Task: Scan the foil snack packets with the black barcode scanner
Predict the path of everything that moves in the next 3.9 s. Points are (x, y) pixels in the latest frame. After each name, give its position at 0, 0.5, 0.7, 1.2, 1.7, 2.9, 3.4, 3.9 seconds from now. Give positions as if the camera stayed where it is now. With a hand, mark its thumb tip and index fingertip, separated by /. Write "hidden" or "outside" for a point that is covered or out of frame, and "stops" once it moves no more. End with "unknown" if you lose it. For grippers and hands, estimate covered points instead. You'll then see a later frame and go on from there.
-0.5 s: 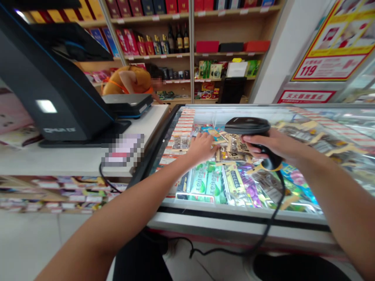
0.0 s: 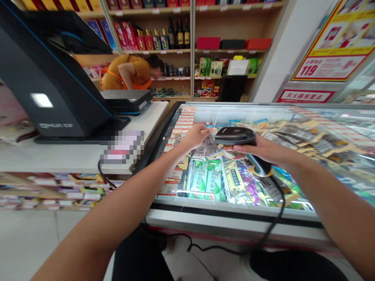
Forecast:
black barcode scanner: (241, 141) (243, 141) (245, 140) (254, 128) (261, 124) (254, 129) stops
silver foil snack packet: (209, 144) (197, 132) (196, 131) (205, 140) (215, 138) (194, 136) (180, 135) (176, 132)
tan-edged foil snack packet: (239, 152) (237, 161) (242, 176) stops
left hand: (211, 129)/(206, 135) (194, 118)/(188, 122) (192, 118)/(187, 122) (207, 141)/(211, 132) (209, 134)/(211, 136) (200, 136)/(194, 126) (184, 137)/(181, 127) (212, 147)/(217, 131)
right hand: (231, 152)/(224, 142) (234, 147)/(247, 158) (235, 146)/(246, 156) (241, 130)/(244, 138) (250, 127)/(254, 137) (242, 137)/(251, 143) (241, 136)/(251, 143) (240, 135)/(246, 142)

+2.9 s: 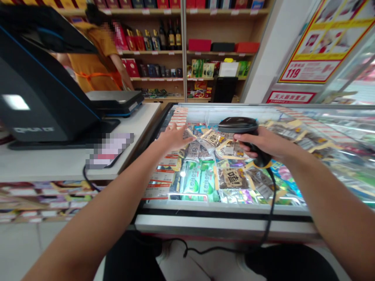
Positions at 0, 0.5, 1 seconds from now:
silver foil snack packet: (186, 137) (172, 137) (168, 134)
left hand: (193, 137)/(186, 127) (176, 138)/(173, 129) (204, 148)/(209, 132)

